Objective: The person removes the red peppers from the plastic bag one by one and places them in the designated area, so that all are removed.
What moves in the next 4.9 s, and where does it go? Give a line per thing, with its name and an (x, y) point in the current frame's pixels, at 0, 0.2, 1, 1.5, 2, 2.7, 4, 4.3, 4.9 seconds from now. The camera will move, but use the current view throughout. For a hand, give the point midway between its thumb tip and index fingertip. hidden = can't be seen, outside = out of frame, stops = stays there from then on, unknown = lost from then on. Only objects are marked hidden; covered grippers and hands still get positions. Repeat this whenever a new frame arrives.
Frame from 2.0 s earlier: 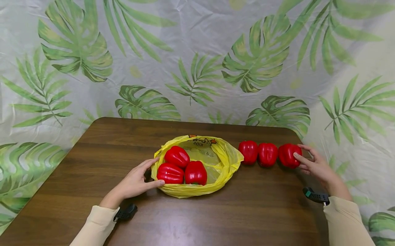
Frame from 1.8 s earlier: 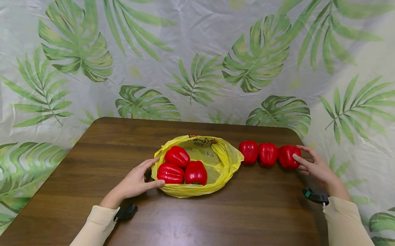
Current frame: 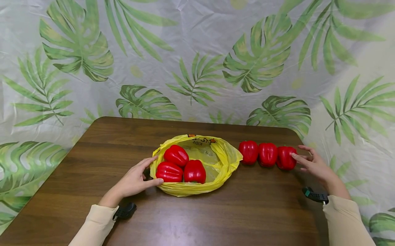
right hand: (297, 150) (299, 149) (286, 132) (262, 129) (239, 128) (211, 134) (180, 146) (177, 148) (174, 150)

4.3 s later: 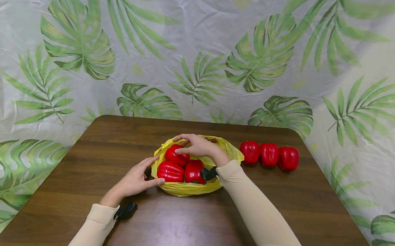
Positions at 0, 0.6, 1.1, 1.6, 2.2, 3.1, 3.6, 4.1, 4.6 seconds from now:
red bell pepper: (177, 156) (177, 156) (177, 156) (177, 155) (178, 153) (184, 146) (195, 141) (211, 141) (228, 145)
right hand: (178, 147) (176, 149) (176, 150) (177, 151) (178, 148) (185, 140) (197, 135) (213, 134) (232, 138)

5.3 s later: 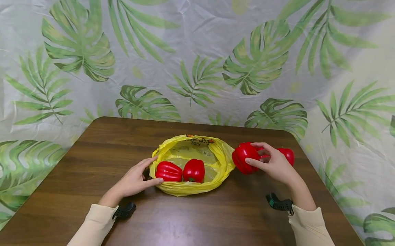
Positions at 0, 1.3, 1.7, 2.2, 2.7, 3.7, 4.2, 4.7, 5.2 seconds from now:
red bell pepper: (246, 158) (253, 176) (253, 177) (252, 178) (251, 178) (249, 178) (246, 181) stops
right hand: (251, 151) (258, 168) (258, 169) (257, 170) (256, 170) (254, 169) (253, 156) (234, 152) (219, 154)

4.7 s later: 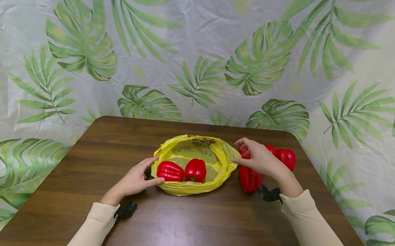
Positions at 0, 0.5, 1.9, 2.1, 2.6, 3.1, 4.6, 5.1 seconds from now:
right hand: (235, 152) (221, 154) (198, 162) (198, 162) (197, 163) (198, 162) (196, 154) (194, 156)

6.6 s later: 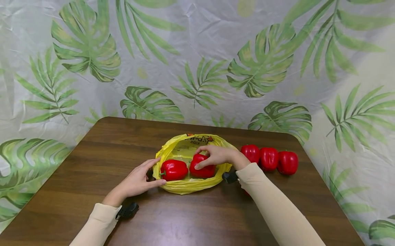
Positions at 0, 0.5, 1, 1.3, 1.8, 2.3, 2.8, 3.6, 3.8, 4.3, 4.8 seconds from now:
red bell pepper: (202, 166) (205, 161) (208, 156) (211, 154) (220, 150) (232, 150) (247, 153) (262, 160) (267, 162) (274, 168) (279, 173)
right hand: (199, 161) (202, 155) (207, 149) (211, 146) (220, 142) (233, 141) (249, 143) (265, 150) (269, 152) (276, 157) (282, 163)

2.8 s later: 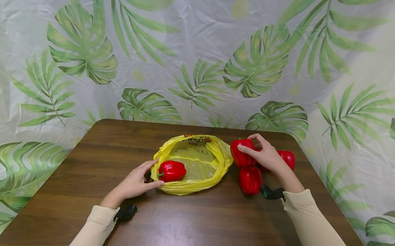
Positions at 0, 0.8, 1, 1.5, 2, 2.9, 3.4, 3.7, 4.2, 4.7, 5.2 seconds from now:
red bell pepper: (244, 152) (259, 159) (263, 162) (271, 167) (275, 172) (276, 184) (274, 184) stops
right hand: (245, 143) (262, 149) (266, 151) (273, 157) (278, 162) (278, 174) (276, 173) (274, 173) (274, 172) (274, 171) (279, 164)

